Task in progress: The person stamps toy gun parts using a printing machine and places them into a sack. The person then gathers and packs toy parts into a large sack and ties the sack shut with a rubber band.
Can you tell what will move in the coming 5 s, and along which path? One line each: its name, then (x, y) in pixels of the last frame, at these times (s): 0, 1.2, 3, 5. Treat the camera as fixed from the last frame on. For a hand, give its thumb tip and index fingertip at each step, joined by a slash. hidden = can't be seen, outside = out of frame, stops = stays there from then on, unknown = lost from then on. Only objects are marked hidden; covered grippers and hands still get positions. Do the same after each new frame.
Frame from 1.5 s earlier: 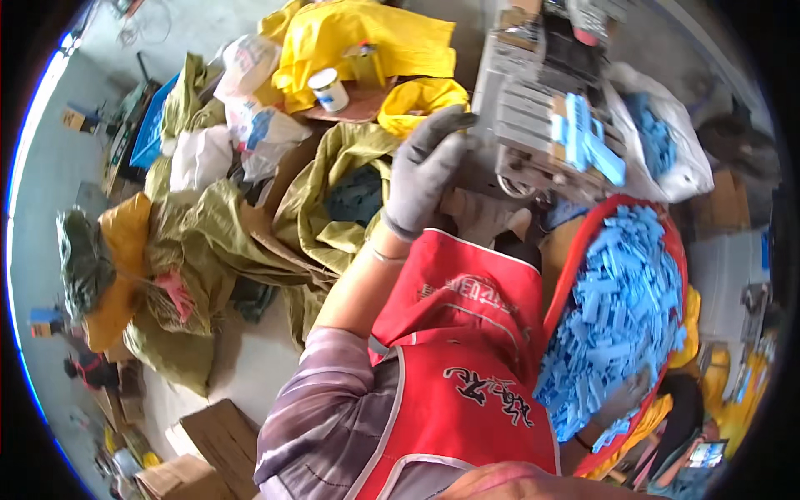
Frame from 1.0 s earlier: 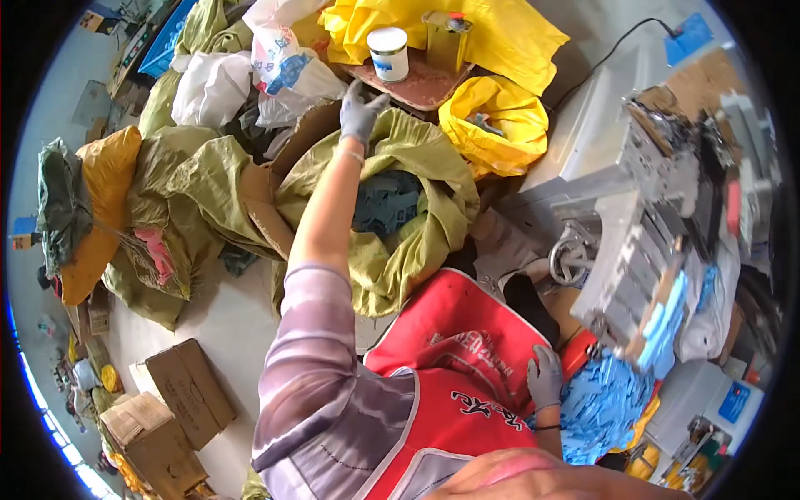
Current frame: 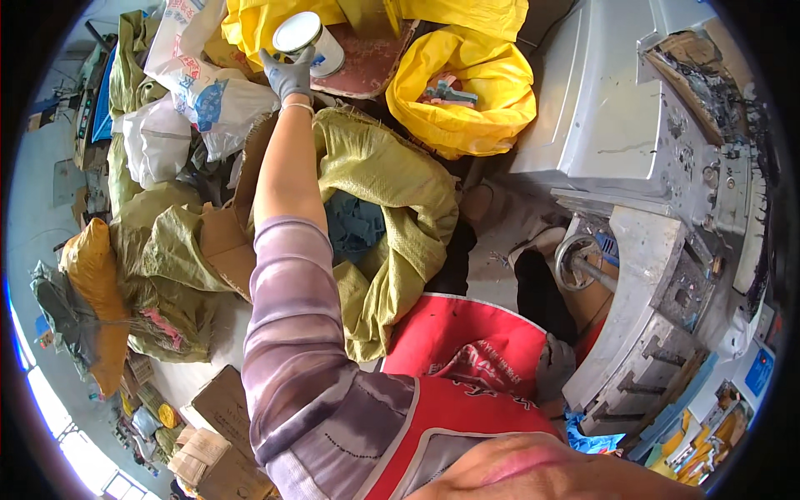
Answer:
small white can: (309, 45) outside outside hidden
left hand: (313, 47)/(260, 49) (446, 419)/(438, 344) unknown
right hand: (547, 348)/(550, 337) (469, 408)/(510, 391) outside (600, 473)/(607, 467)

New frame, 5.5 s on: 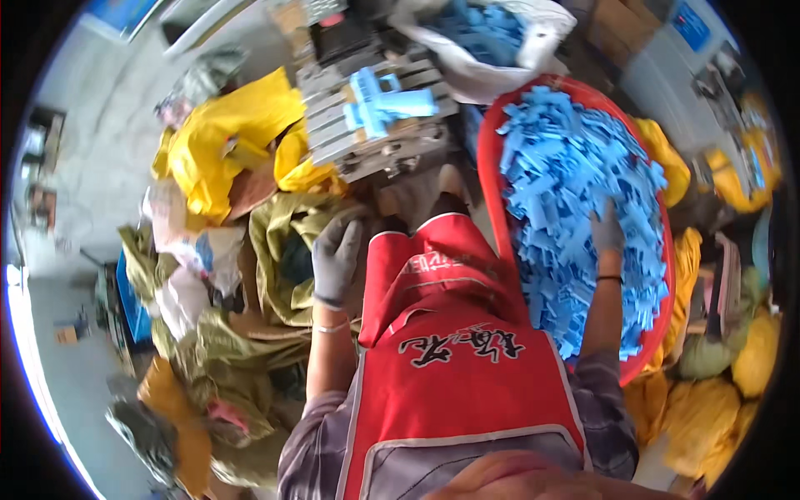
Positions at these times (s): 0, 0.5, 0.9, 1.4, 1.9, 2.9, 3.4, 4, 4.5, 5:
blue toy gun shell: (385, 102) (385, 102) (307, 121) (253, 250) hidden hidden hidden hidden hidden hidden
blue toy gun shell: hidden hidden (455, 96) (385, 96) (383, 103) stops
blue toy gun shell: hidden hidden hidden hidden hidden hidden hidden hidden (573, 239) (581, 214)
left hand: (354, 224)/(359, 211) (358, 127)/(346, 102) (302, 156)/(286, 140) (261, 278)/(253, 273) (292, 277)/(287, 273) (384, 251)/(385, 248) (391, 248)/(393, 246) (389, 260)/(392, 257) (391, 263)/(392, 259) (350, 207)/(351, 194)
right hand: (592, 211)/(610, 198) (629, 208)/(641, 197) (490, 127)/(490, 93) (438, 100)/(397, 87) (582, 196)/(586, 180) (699, 207)/(708, 208) unknown

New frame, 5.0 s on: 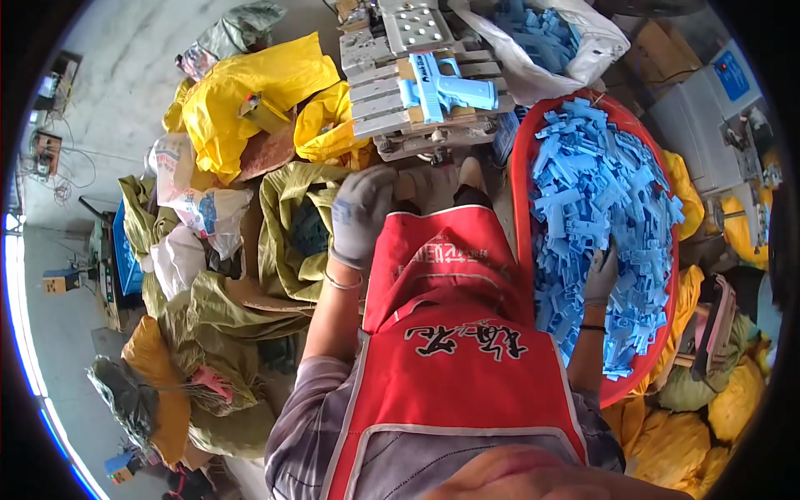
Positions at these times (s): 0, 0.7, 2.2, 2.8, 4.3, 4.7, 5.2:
blue toy gun shell: (600, 235) (588, 213) (425, 80) (425, 80) (336, 143) (286, 222) hidden
left hand: (388, 188)/(392, 174) (414, 106)/(402, 74) (323, 221)/(323, 216) (335, 211)/(334, 204) (319, 179)/(303, 163) (286, 247)/(276, 242) (326, 234)/(323, 226)
right hand: (599, 251)/(611, 238) (580, 244)/(583, 226) (585, 243)/(592, 227) (574, 283)/(575, 256) (477, 105)/(466, 73) (548, 134)/(551, 111) (534, 222)/(551, 202)

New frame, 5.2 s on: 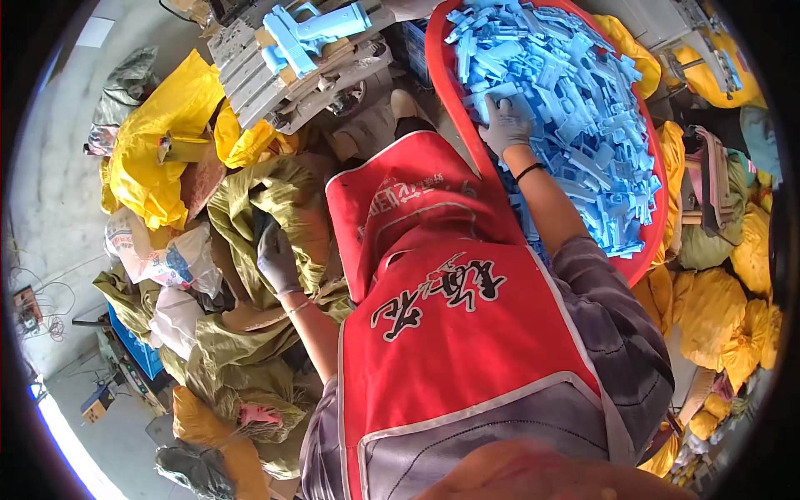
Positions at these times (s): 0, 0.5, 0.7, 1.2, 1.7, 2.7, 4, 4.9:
blue toy gun shell: (495, 100) (527, 116) (521, 107) (499, 91) (498, 41) (300, 37) (300, 37) (293, 30)
left hand: (279, 231)/(273, 225) (264, 210)/(258, 202) (256, 180)/(245, 168) (265, 93)/(245, 72) (279, 68)/(258, 54) (257, 249)/(246, 245) (297, 202)/(294, 195) (261, 74)/(241, 58)
right hand: (481, 126)/(490, 99) (531, 141)/(536, 109) (524, 132)/(534, 104) (508, 120)/(511, 102) (509, 71)/(506, 49) (532, 94)/(534, 84) (535, 134)/(534, 115) (491, 53)/(489, 23)

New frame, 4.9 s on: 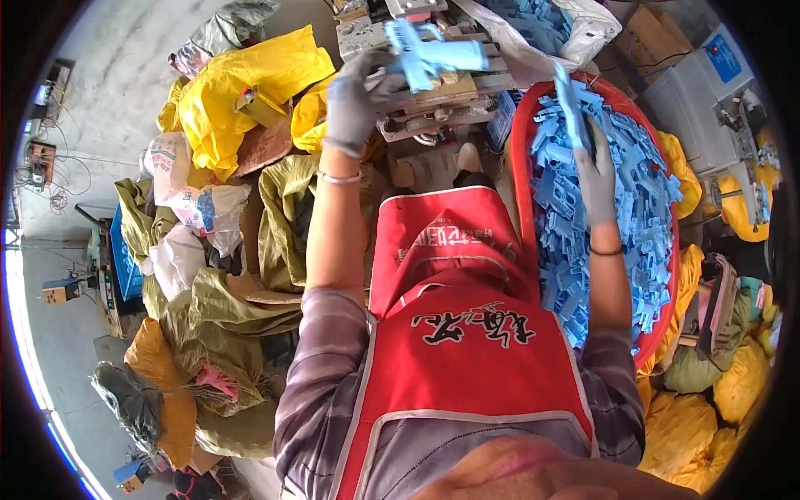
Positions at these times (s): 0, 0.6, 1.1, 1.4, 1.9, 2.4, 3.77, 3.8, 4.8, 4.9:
blue toy gun shell: (429, 56) (291, 189) hidden hidden hidden hidden hidden hidden hidden hidden
blue toy gun shell: (571, 110) (444, 78) (449, 71) (449, 71) (449, 71) (449, 71) hidden hidden hidden hidden
blue toy gun shell: hidden hidden hidden (558, 181) (582, 196) (556, 179) (451, 71) stops
left hand: (396, 79)/(385, 57) (289, 218)/(279, 212) (313, 216)/(309, 209) (330, 211)/(329, 204) (357, 134)/(353, 119) (408, 88)/(395, 62) (297, 232)/(290, 231) (302, 229)/(295, 229) (348, 189)/(346, 180) (355, 177)/(353, 166)
right hand: (576, 146)/(582, 121) (508, 88)/(496, 58) (565, 168)/(561, 151) (566, 197)/(564, 173) (592, 218)/(580, 208) (560, 209)/(556, 195) (583, 192)/(585, 181) (580, 199)/(582, 188) (575, 243)/(580, 221) (578, 241)/(582, 219)

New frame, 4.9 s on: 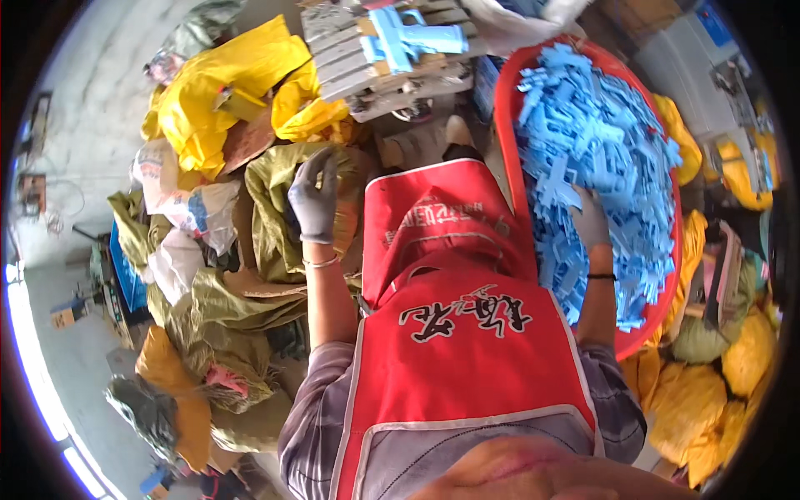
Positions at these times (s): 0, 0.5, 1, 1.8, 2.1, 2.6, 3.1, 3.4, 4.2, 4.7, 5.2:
blue toy gun shell: (409, 40) (409, 40) (335, 67) (301, 225) hidden hidden hidden hidden hidden hidden hidden
blue toy gun shell: (558, 184) (558, 146) (443, 28) (408, 42) (408, 42) (408, 42) (408, 42) (408, 42) (287, 141) (298, 216) hidden
blue toy gun shell: hidden hidden hidden hidden hidden hidden (564, 184) (573, 172) (410, 34) (401, 39) (401, 39)
left hand: (329, 163)/(326, 152) (370, 67)/(354, 42) (320, 101)/(302, 87) (275, 225)/(263, 220) (293, 212)/(288, 206) (305, 200)/(301, 193) (320, 153)/(316, 141) (353, 80)/(341, 60) (281, 174)/(267, 168) (268, 227)/(259, 225) (308, 200)/(305, 194)
right hand: (573, 207)/(576, 184) (568, 172)/(570, 150) (491, 59)/(487, 31) (538, 169)/(541, 154) (550, 160)/(553, 147) (565, 202)/(585, 186) (563, 209)/(579, 180) (567, 192)/(583, 169) (448, 48)/(419, 21) (555, 121)/(555, 111) (555, 157)/(550, 143)

